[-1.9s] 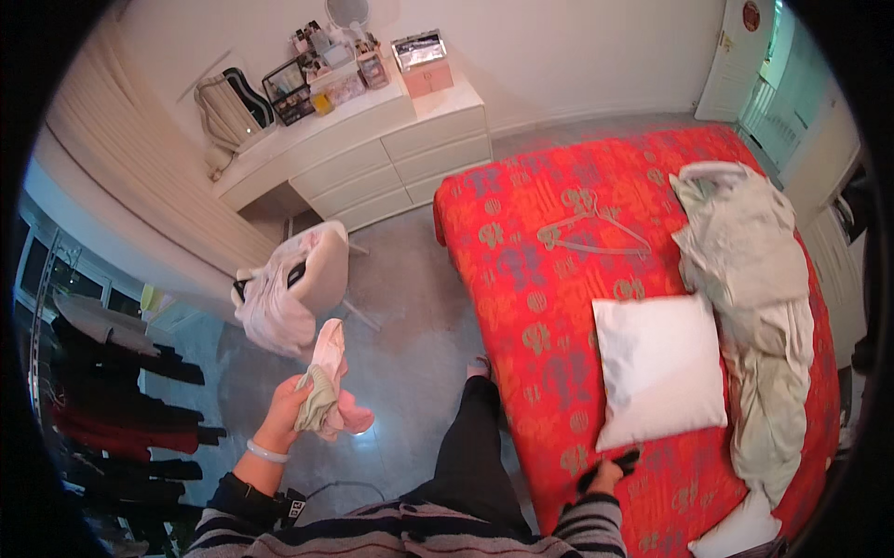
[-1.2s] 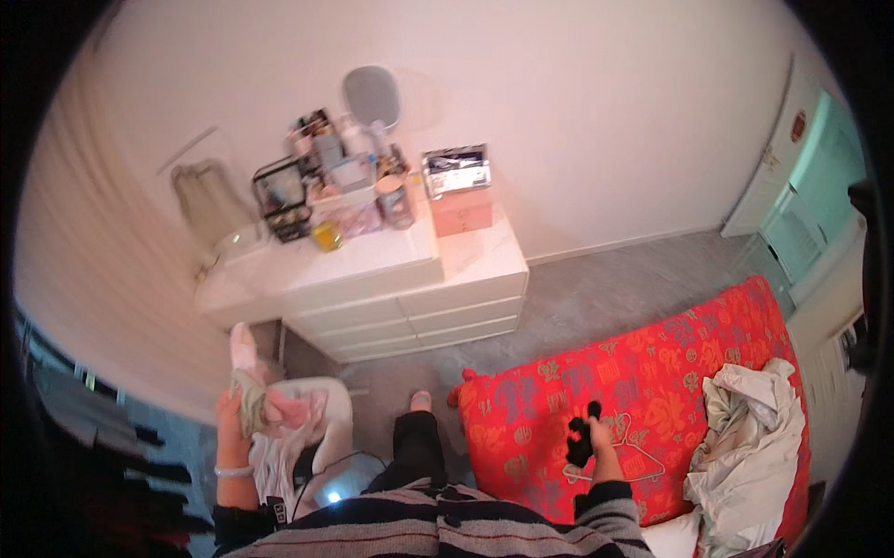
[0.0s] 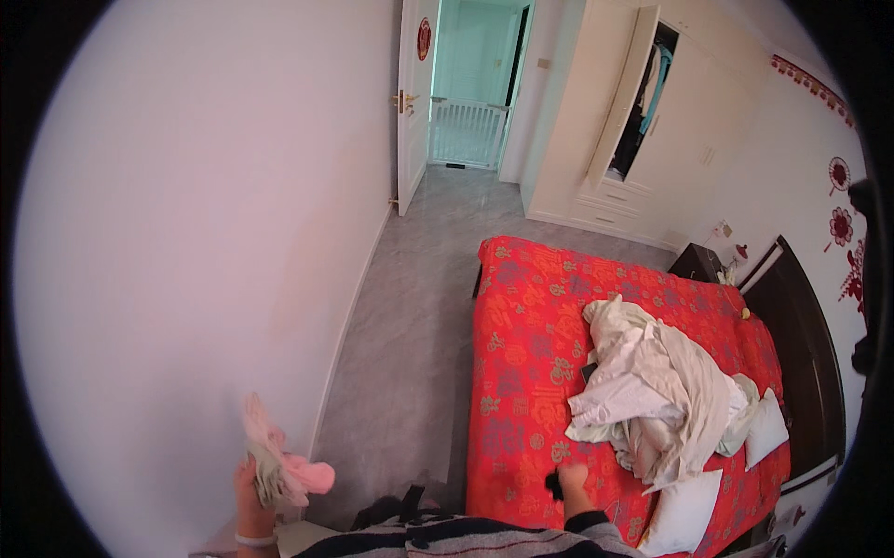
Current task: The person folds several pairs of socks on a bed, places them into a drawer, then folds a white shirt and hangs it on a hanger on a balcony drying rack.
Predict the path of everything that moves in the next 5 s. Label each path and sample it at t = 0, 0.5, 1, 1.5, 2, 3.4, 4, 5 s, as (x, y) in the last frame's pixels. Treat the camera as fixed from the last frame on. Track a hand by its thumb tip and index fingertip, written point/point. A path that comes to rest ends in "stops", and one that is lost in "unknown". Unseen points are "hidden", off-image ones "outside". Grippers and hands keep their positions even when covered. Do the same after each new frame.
bundle of pink and pale green socks: (277, 460) (353, 208) (407, 147) (498, 133) (589, 154) (626, 207) (627, 214) (636, 192)
black sock: (555, 484) (536, 261) (521, 181) (559, 177) (619, 188) (622, 203) (618, 207) (643, 208)
left hand: (249, 454)/(265, 446) (346, 199)/(353, 202) (402, 139)/(406, 144) (496, 128)/(496, 132) (586, 152)/(586, 155) (625, 206)/(624, 209) (627, 214)/(626, 216) (629, 189)/(631, 191)
right hand: (561, 466)/(563, 471) (561, 246)/(558, 251) (532, 175)/(526, 177) (562, 175)/(572, 176) (625, 189)/(626, 189) (618, 200)/(619, 197) (614, 204)/(615, 201) (643, 208)/(643, 206)

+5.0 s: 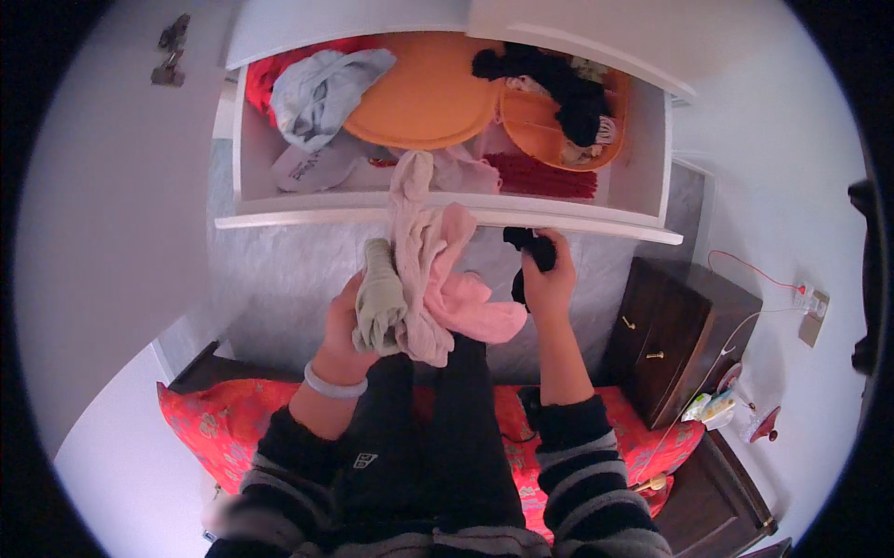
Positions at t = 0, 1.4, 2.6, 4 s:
bundle of pink and pale green socks: (419, 279) (555, 97) hidden hidden
black sock: (528, 255) (582, 235) (666, 420) (50, 406)
white wardrobe drawer: (447, 195) (510, 168) (410, 79) hidden
left hand: (357, 276)/(393, 256) (462, 196)/(446, 141) (116, 385)/(87, 372) unknown
right hand: (526, 254)/(540, 230) (583, 220)/(606, 196) (677, 408)/(687, 398) (43, 383)/(42, 378)

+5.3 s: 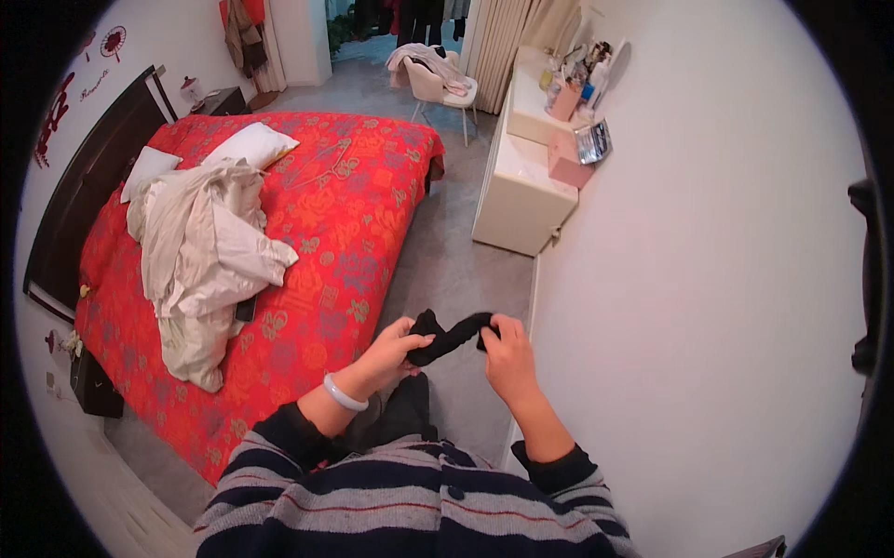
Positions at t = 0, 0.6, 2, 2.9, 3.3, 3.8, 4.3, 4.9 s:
black sock: (447, 338) (478, 140) (487, 37) (553, 55) (555, 44) (570, 55) (573, 58) hidden
small cream container with flip lid: hidden hidden (542, 14) (566, 45) (569, 40) (569, 40) (569, 40) (564, 46)
left hand: (429, 336)/(424, 336) (469, 131)/(477, 140) (464, 38)/(463, 39) (442, 36)/(440, 36) stops
right hand: (491, 351)/(484, 336) (481, 149)/(485, 139) (486, 37)/(488, 37) (554, 54)/(569, 52) (553, 45)/(561, 42) (562, 51)/(567, 60) (562, 55)/(566, 61) (565, 45)/(574, 43)

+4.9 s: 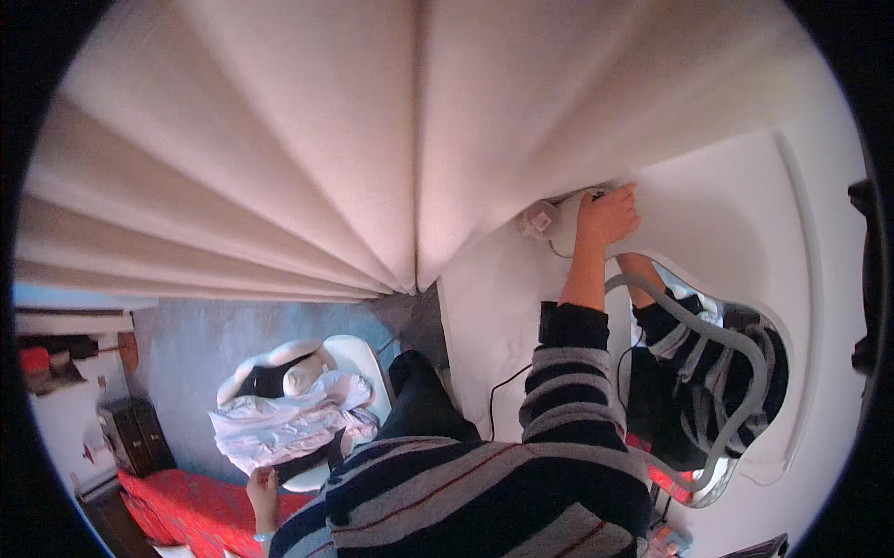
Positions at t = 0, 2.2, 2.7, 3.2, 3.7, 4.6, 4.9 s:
left hand: (271, 472)/(271, 473) (232, 401)/(243, 411) (346, 423)/(343, 418) (398, 389)/(393, 382) (435, 472)/(435, 459) outside/(454, 555) outside
right hand: (592, 195)/(628, 189) outside outside (288, 505)/(280, 505) (288, 493)/(284, 493) outside (329, 557)/(324, 550)

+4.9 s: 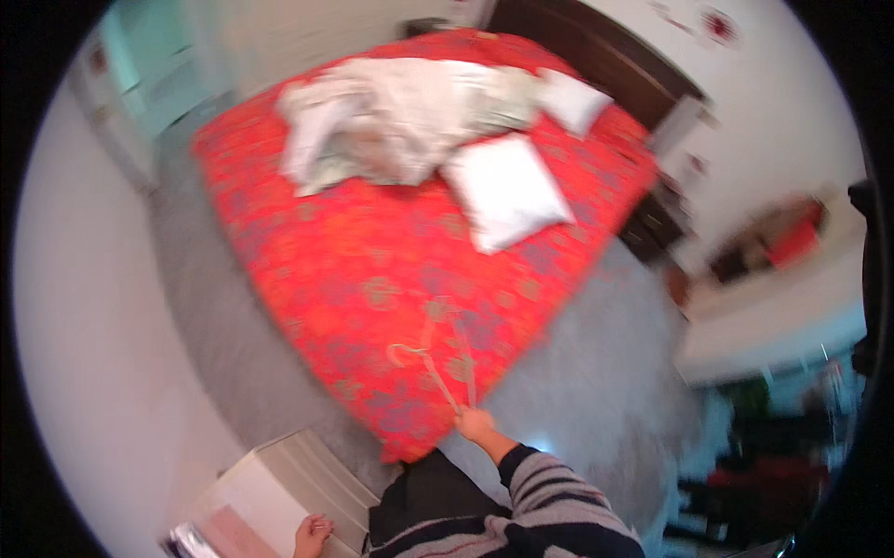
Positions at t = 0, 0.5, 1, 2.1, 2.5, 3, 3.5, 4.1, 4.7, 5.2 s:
pale green wire hanger: (444, 360) (636, 475) (763, 408) (834, 223) (830, 208) (828, 208) (826, 207) (823, 202) hidden hidden
left hand: (327, 531)/(325, 525) (401, 446)/(401, 432) (498, 353)/(494, 349) (668, 240)/(668, 244) (674, 266)/(676, 268) (670, 276)/(667, 277) (668, 281)/(661, 284) (673, 286)/(670, 289) (707, 342)/(701, 345) (693, 449)/(688, 450)
right hand: (453, 417)/(460, 416) (609, 492)/(606, 501) (745, 443)/(739, 444) (837, 237)/(837, 239) (832, 216)/(831, 218) (834, 217)/(833, 221) (833, 214)/(833, 218) (823, 229)/(824, 232) unknown

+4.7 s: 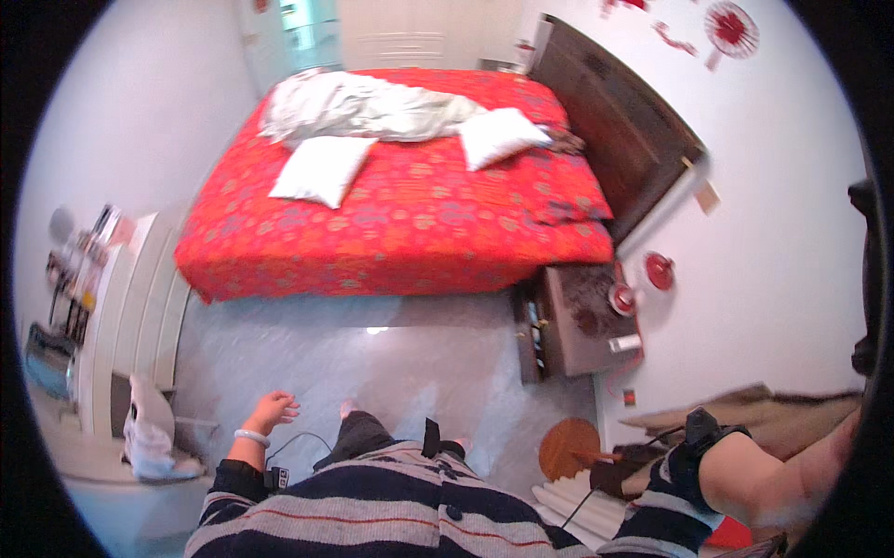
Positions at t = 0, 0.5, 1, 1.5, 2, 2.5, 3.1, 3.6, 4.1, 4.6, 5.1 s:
off-white shirt: (342, 105) (342, 105) (342, 105) (342, 105) (342, 105) (344, 109) (278, 117) (247, 131) (225, 126) (223, 109) (236, 114)
left hand: (288, 397)/(290, 398) (188, 436)/(192, 437) (142, 375)/(145, 377) (115, 360)/(117, 363) (117, 236)/(118, 238) (153, 172)/(154, 174) (196, 128)/(203, 117) (182, 115)/(184, 115) (172, 86)/(176, 87) (175, 78)/(179, 68) (190, 65)/(193, 64)

